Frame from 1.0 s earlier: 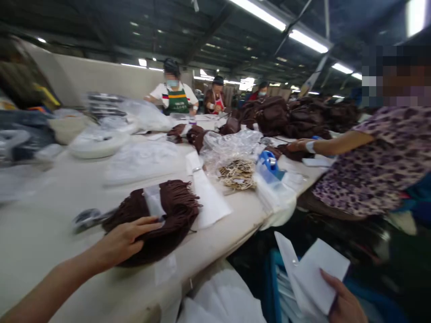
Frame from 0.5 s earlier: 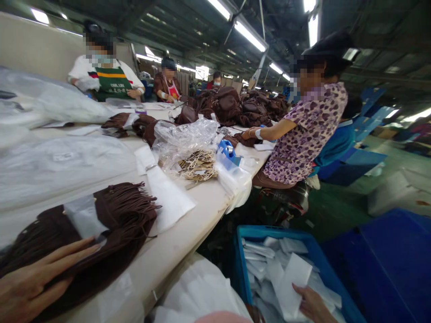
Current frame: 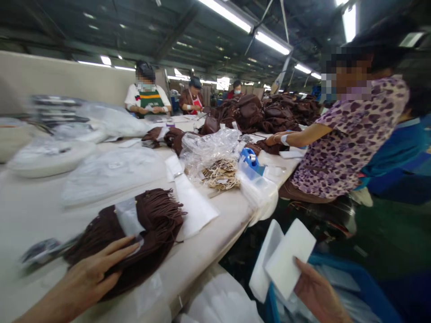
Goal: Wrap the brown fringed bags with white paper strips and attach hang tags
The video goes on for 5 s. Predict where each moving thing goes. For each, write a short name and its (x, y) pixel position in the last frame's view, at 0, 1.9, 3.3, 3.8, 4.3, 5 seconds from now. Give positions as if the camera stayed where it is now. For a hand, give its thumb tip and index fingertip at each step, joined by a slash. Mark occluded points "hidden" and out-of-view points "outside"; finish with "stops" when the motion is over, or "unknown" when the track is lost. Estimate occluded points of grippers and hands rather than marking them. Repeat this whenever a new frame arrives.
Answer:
white foam pad: (290, 257) (158, 263) (156, 277) (172, 265) (147, 289) (136, 270)
white foam pad: (265, 260) outside hidden hidden hidden hidden
translucent white paper strip: (129, 220) (97, 224) (97, 224) (97, 224) (105, 219) (94, 225)
left hand: (118, 267)/(142, 245) (123, 246)/(128, 266) (134, 263)/(145, 252) (143, 290)/(137, 238) (115, 260)/(140, 238) (118, 263)/(140, 249)
right hand: (291, 258)/(285, 254) (150, 312)/(161, 274) unknown

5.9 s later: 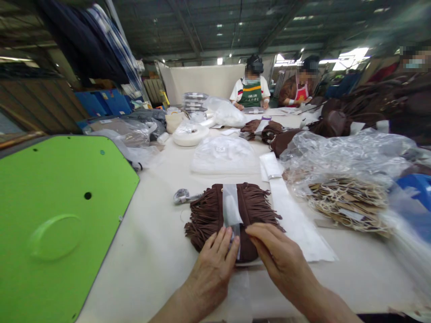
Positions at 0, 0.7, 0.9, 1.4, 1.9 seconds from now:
left hand: (229, 261)/(239, 239) (220, 266)/(233, 224) (222, 268)/(238, 223) (228, 267)/(238, 227) (234, 267)/(239, 233)
right hand: (254, 242)/(243, 238) (245, 232)/(232, 231) (242, 238)/(228, 229) (244, 241)/(230, 235) (251, 253)/(236, 242)

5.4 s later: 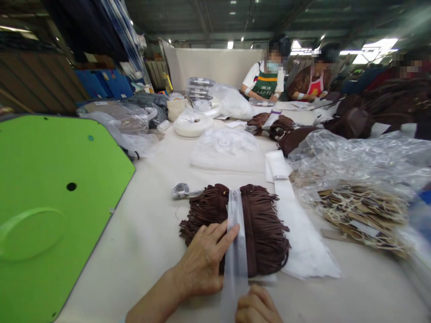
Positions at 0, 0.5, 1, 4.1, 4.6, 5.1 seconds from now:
brown fringed bag: (235, 230) (235, 229) (234, 227) (232, 210) (232, 210) hidden
translucent white paper strip: (236, 244) (236, 240) (235, 239) (234, 205) (237, 209) (237, 218)
left hand: (224, 269)/(238, 229) (226, 271)/(233, 263) (224, 264)/(230, 267) unknown

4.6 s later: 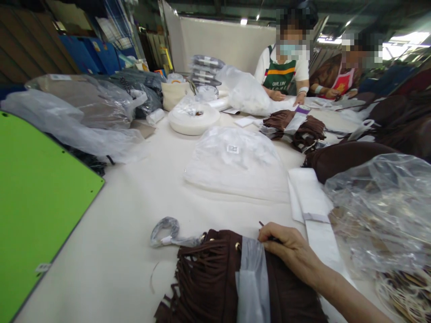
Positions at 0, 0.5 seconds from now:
translucent white paper strip: (253, 281) (252, 297)
right hand: (266, 242)/(265, 247) (241, 235)/(237, 237)

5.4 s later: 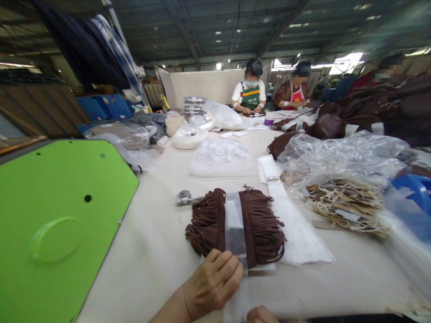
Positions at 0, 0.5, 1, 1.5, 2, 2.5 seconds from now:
translucent white paper strip: (235, 238) (235, 234) (235, 233) (235, 223) (235, 218) (234, 217)
left hand: (236, 282)/(244, 272) (239, 278)/(243, 276) (231, 282)/(238, 259) (226, 252)/(226, 239) (229, 245)/(236, 234) (227, 249)/(236, 231)

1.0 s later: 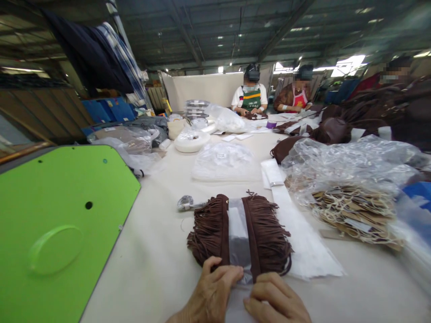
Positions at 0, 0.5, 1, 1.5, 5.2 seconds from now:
translucent white paper strip: (239, 244) (238, 233) stops
left hand: (235, 299)/(242, 273) (230, 265)/(230, 250) (233, 257)/(240, 244) (231, 261)/(239, 241) (233, 250)/(239, 240)
right hand: (251, 293)/(243, 295) (241, 245)/(243, 252) (244, 241)/(245, 248) (247, 240)/(244, 242) (239, 230)/(238, 220)

